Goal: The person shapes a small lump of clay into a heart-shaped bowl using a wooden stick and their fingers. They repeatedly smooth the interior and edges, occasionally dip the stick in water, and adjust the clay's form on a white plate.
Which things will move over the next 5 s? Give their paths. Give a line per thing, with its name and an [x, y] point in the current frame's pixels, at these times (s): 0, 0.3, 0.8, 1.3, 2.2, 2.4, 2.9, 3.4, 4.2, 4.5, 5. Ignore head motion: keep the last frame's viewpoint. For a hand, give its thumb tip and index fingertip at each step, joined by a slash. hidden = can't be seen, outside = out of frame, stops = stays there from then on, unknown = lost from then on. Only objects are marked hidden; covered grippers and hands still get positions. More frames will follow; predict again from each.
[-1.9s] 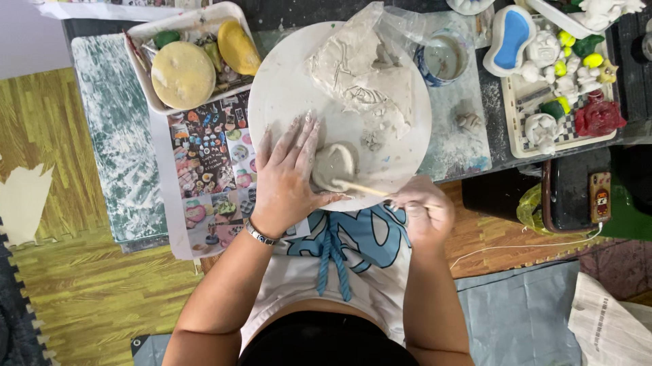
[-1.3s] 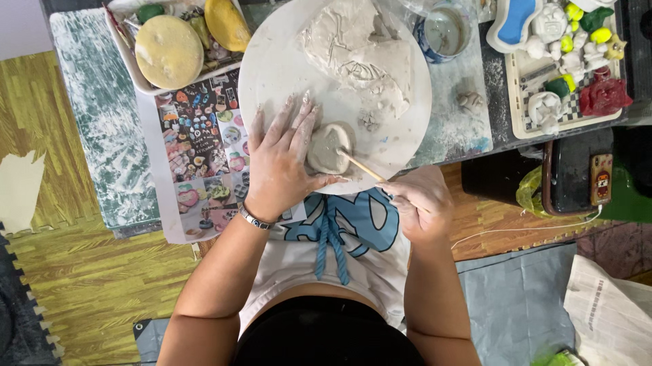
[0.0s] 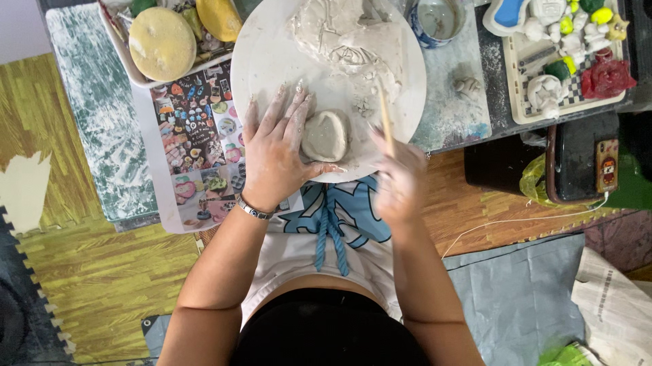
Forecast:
wooden sculpting stick: [386, 122] [363, 134] [370, 143] [380, 124] [376, 114] [382, 128] [380, 121] [378, 128] [377, 127] [371, 128] [377, 115]
left hand: [339, 172]/[305, 98] [328, 167]/[310, 103] [340, 170]/[308, 102] [303, 164]/[306, 108] [303, 165]/[299, 108] [305, 165]/[295, 106] [311, 157]/[311, 113] [327, 155]/[317, 111] [294, 132]/[295, 91] [295, 127]/[302, 102] [294, 126]/[293, 92]
right hand: [380, 163]/[371, 161] [324, 172]/[346, 167] [326, 182]/[349, 172] [318, 175]/[355, 152] [323, 170]/[344, 130] [327, 174]/[349, 136] [324, 170]/[342, 135] [322, 171]/[345, 147] [319, 176]/[348, 148] [313, 177]/[344, 148] [315, 143]/[340, 115]

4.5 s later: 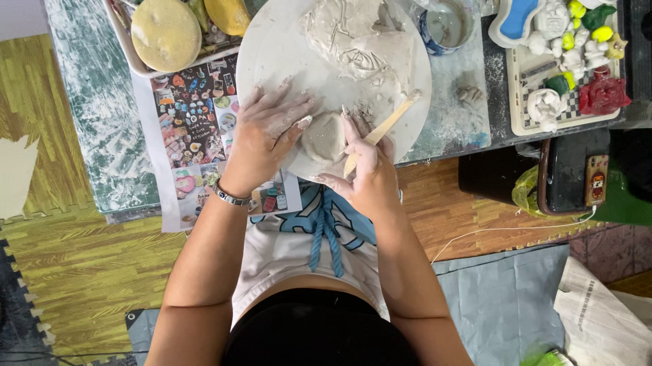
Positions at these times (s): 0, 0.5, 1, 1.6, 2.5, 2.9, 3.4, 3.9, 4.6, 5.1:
wooden sculpting stick: [380, 132] [387, 120] [381, 130] [375, 129] [379, 120] [376, 122] [377, 121] [381, 125] stops
left hand: [303, 127]/[311, 103] [302, 126]/[303, 91] [308, 133]/[316, 112] [318, 127]/[315, 110] [313, 132]/[312, 111] [309, 124]/[310, 102] [300, 130]/[308, 98] [301, 135]/[310, 101] [305, 128]/[312, 110] [309, 133]/[315, 110]
right hand: [318, 178]/[351, 151] [322, 144]/[350, 118] [313, 176]/[352, 146] [311, 170]/[348, 144] [314, 167]/[348, 140] [308, 177]/[346, 146] [303, 172]/[344, 141] [308, 171]/[349, 141] [316, 170]/[352, 146] [336, 162]/[361, 143]

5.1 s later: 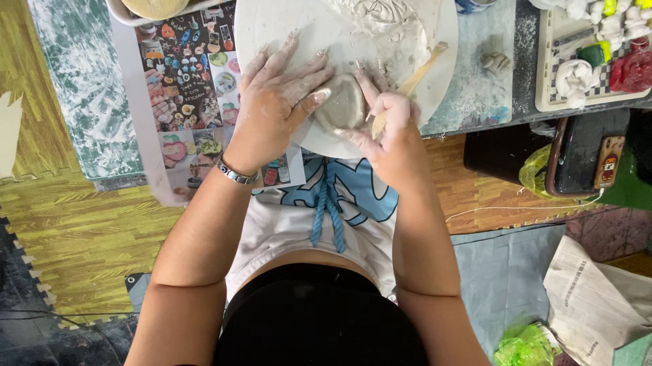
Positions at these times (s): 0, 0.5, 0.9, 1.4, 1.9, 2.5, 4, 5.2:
wooden sculpting stick: [407, 88] [413, 82] [423, 79] [401, 87] [443, 90] [439, 79] [428, 25] [396, 131]
small heart-shaped clay bowl: [339, 104] [339, 105] [339, 103] [336, 100] [412, 93] [359, 97] [338, 124] [345, 116]
left hand: [324, 97]/[332, 71] [323, 103]/[335, 73] [321, 96]/[332, 69] [300, 88]/[316, 47] [297, 88]/[314, 47] [304, 93]/[316, 49] [326, 138]/[320, 87] [346, 154]/[344, 70]
right hand: [350, 132]/[381, 112] [356, 116]/[385, 101] [361, 109]/[394, 97] [314, 126]/[361, 100] [426, 112]/[431, 89] [340, 120]/[389, 101] [477, 50]/[454, 28] [427, 133]/[411, 129]

